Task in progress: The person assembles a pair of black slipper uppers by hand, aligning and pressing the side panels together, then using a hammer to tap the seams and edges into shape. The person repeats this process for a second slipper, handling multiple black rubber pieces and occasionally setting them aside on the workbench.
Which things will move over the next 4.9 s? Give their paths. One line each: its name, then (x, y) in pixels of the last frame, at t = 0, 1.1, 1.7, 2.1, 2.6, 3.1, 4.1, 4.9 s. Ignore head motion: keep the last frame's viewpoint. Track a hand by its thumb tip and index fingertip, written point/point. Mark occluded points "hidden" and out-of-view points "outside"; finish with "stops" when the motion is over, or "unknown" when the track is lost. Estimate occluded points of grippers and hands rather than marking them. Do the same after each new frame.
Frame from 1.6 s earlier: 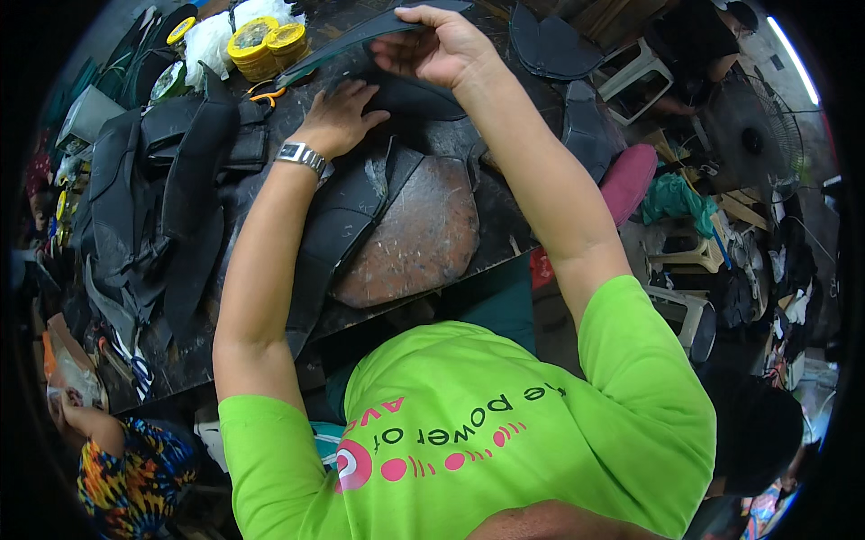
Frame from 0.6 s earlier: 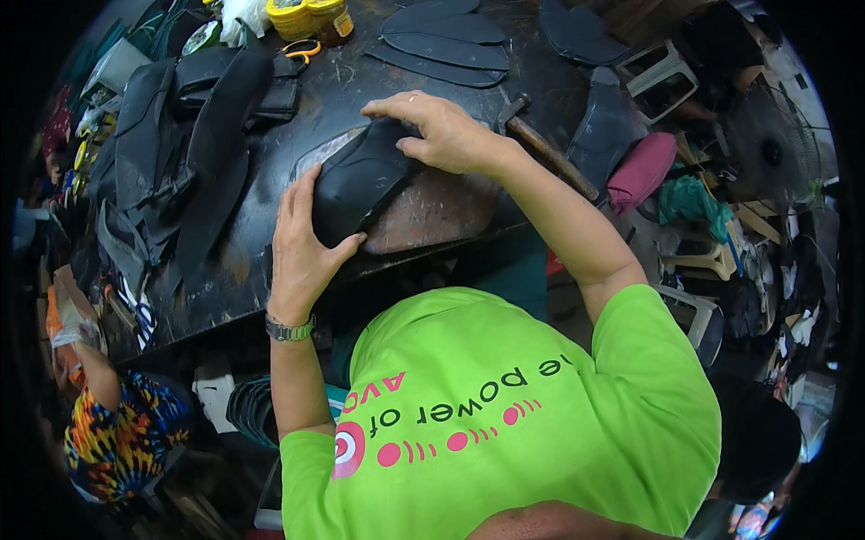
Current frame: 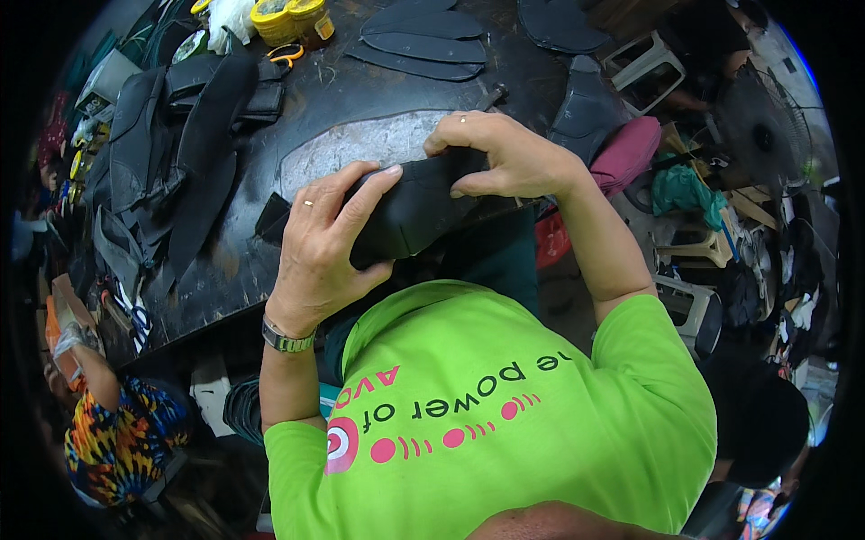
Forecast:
black three-lobed slipper vamp: (422, 27) (423, 29) (349, 121) (368, 114) stops
black stitched slipper side panel: (409, 205) (522, 32) (522, 32) (520, 42) (505, 20) (357, 214) (370, 164) (354, 163)
left hand: (372, 250)/(394, 171) (402, 212)/(399, 191) (327, 156)/(297, 130) (343, 166)/(324, 127) (340, 169)/(318, 140) (389, 232)/(374, 194) (344, 140)/(334, 130) (446, 193)/(450, 182)
right hand: (458, 184)/(432, 148) (452, 34)/(475, 10) (409, 115)/(404, 95) (515, 44)/(544, 30) (507, 17)/outside (407, 222)/(384, 211) (585, 157)/(590, 142) (590, 116)/(616, 95)

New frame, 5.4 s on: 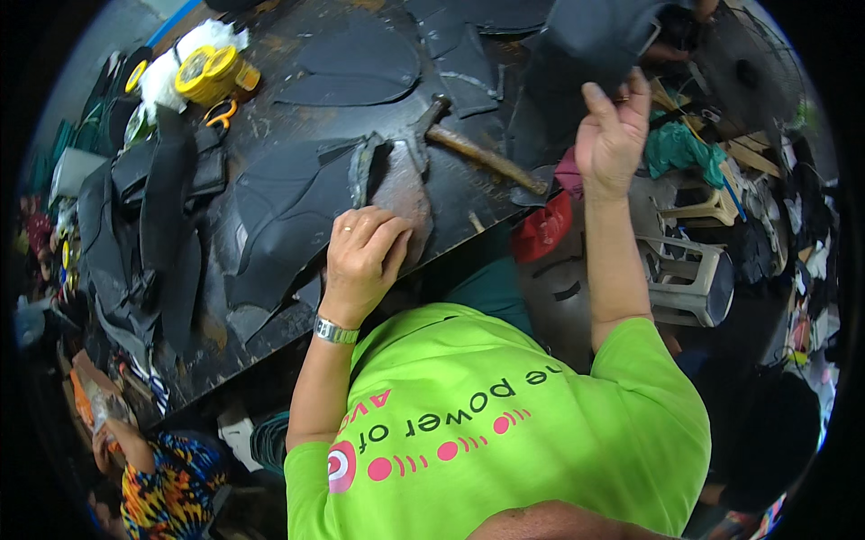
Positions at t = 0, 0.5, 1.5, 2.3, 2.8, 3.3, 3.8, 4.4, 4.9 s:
black stitched slipper side panel: (595, 47) (489, 93) (330, 221) (266, 296) (270, 305) (263, 325) (266, 313) (276, 276) (273, 293)
left hand: (402, 234)/(403, 226) (396, 254)/(388, 226) (360, 261)/(352, 236) (309, 334)/(296, 319) (281, 331)/(267, 310) (268, 349)/(257, 331) (276, 340)/(269, 329) (313, 314)/(294, 310) (305, 316)/(288, 314)
right hand: (590, 89)/(625, 57) (537, 123)/(560, 56) (406, 275)/(393, 209) (410, 273)/(408, 263) (379, 254)/(383, 242) (392, 244)/(377, 238) (404, 243)/(391, 238) (390, 236)/(395, 234) (385, 242)/(389, 237)

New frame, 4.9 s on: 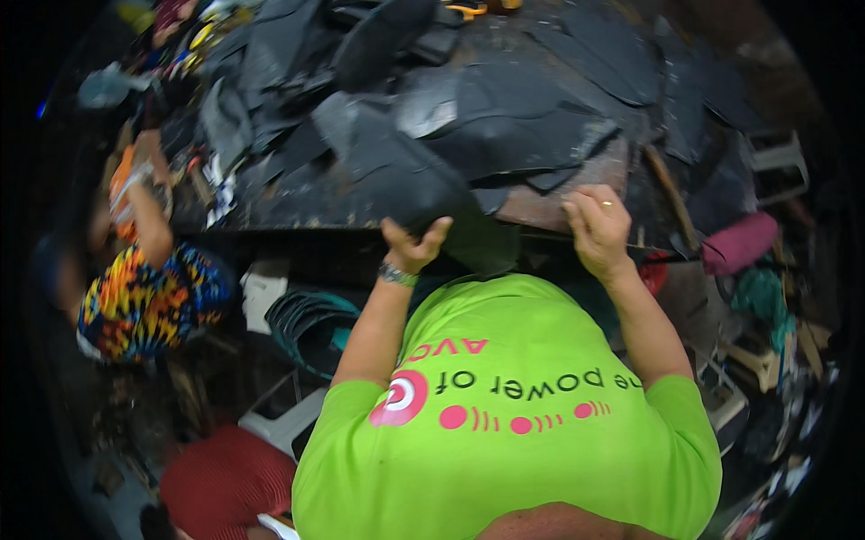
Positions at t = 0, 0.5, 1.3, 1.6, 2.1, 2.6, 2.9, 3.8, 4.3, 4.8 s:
black stitched slipper side panel: (511, 144) (511, 144) (511, 144) (511, 144) (511, 144) (511, 144) (511, 144) (722, 194) stops
black stitched slipper side panel: (408, 182) (404, 187) (406, 191) (408, 187) (411, 187) (385, 198) (383, 210) (417, 199) (478, 197) (474, 197)
left hand: (445, 218)/(432, 206) (441, 229)/(424, 204) (430, 229)/(422, 204) (425, 219)/(424, 202) (422, 218)/(421, 196) (376, 229)/(372, 206) (357, 222)/(371, 200) (406, 227)/(402, 213) (450, 200)/(452, 182) (434, 200)/(442, 182)
right hand: (565, 203)/(573, 201) (561, 213)/(574, 213) (571, 205)/(578, 204) (571, 201)/(579, 201) (571, 202)/(577, 202) (567, 205)/(573, 200) (531, 194)/(535, 166) (760, 212)/(745, 153) (752, 190)/(755, 143) (565, 227)/(555, 209)

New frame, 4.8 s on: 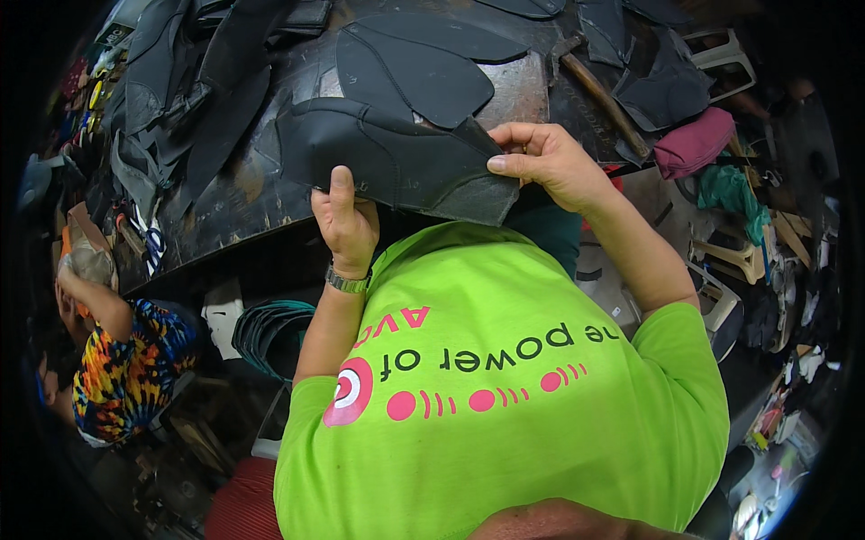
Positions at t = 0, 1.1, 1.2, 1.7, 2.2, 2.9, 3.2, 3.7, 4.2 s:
black three-lobed slipper vamp: (412, 67) (413, 70) (412, 70) (415, 75) (413, 74) (415, 72) (418, 72) (500, 56) (472, 93)
black stitched slipper side panel: (378, 159) (314, 189) (311, 191) (280, 189) (267, 176) (264, 171) stops
left hand: (336, 176)/(340, 154) (309, 218)/(300, 196) (304, 220)/(293, 197) (256, 226)/(252, 208) (254, 202)/(272, 191) (272, 200)/(283, 191) (309, 211)/(322, 209) (379, 189)/(379, 174) (393, 182)/(394, 169)
right hand: (489, 162)/(475, 147) (474, 118)/(496, 84) (474, 116)/(496, 81) (464, 124)/(493, 74) (463, 125)/(493, 76) (463, 127)/(492, 76) (466, 126)/(492, 74) (557, 78)/(563, 36) (543, 117)/(551, 43)

